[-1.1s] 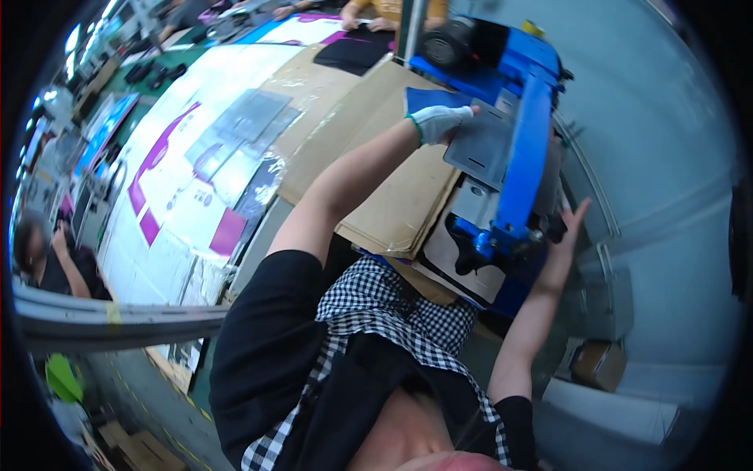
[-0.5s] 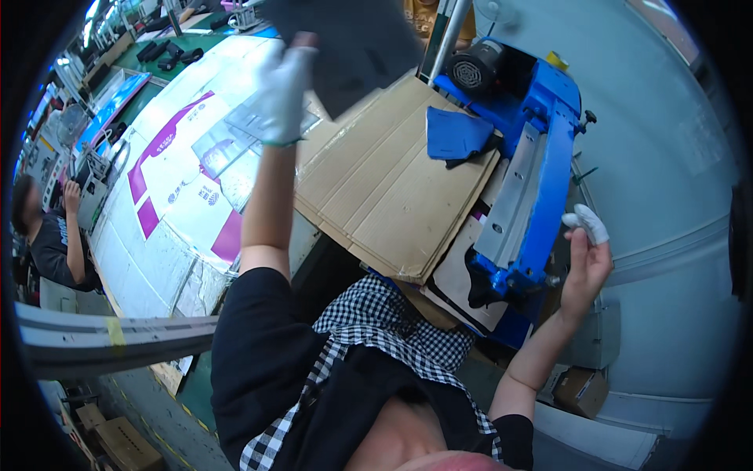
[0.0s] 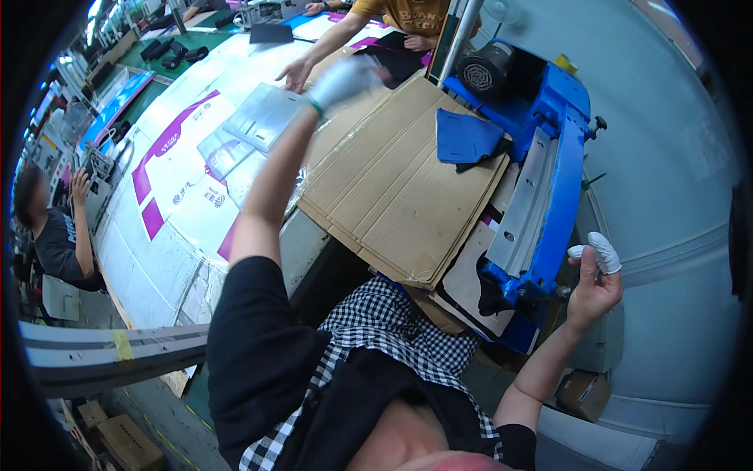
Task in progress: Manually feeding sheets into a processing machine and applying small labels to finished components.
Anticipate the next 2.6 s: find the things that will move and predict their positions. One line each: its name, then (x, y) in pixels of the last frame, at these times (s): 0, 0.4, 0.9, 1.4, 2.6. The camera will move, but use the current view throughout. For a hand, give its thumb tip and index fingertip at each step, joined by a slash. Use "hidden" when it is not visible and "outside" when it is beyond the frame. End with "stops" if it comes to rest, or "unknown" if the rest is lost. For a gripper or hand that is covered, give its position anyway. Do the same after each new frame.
left hand: (374, 77)/(372, 67) (468, 216)/(468, 230) (470, 230)/(460, 236) (468, 230)/(461, 236) unknown
right hand: (585, 249)/(593, 236) (564, 265)/(567, 250) (575, 260)/(574, 248) (585, 264)/(574, 253) unknown

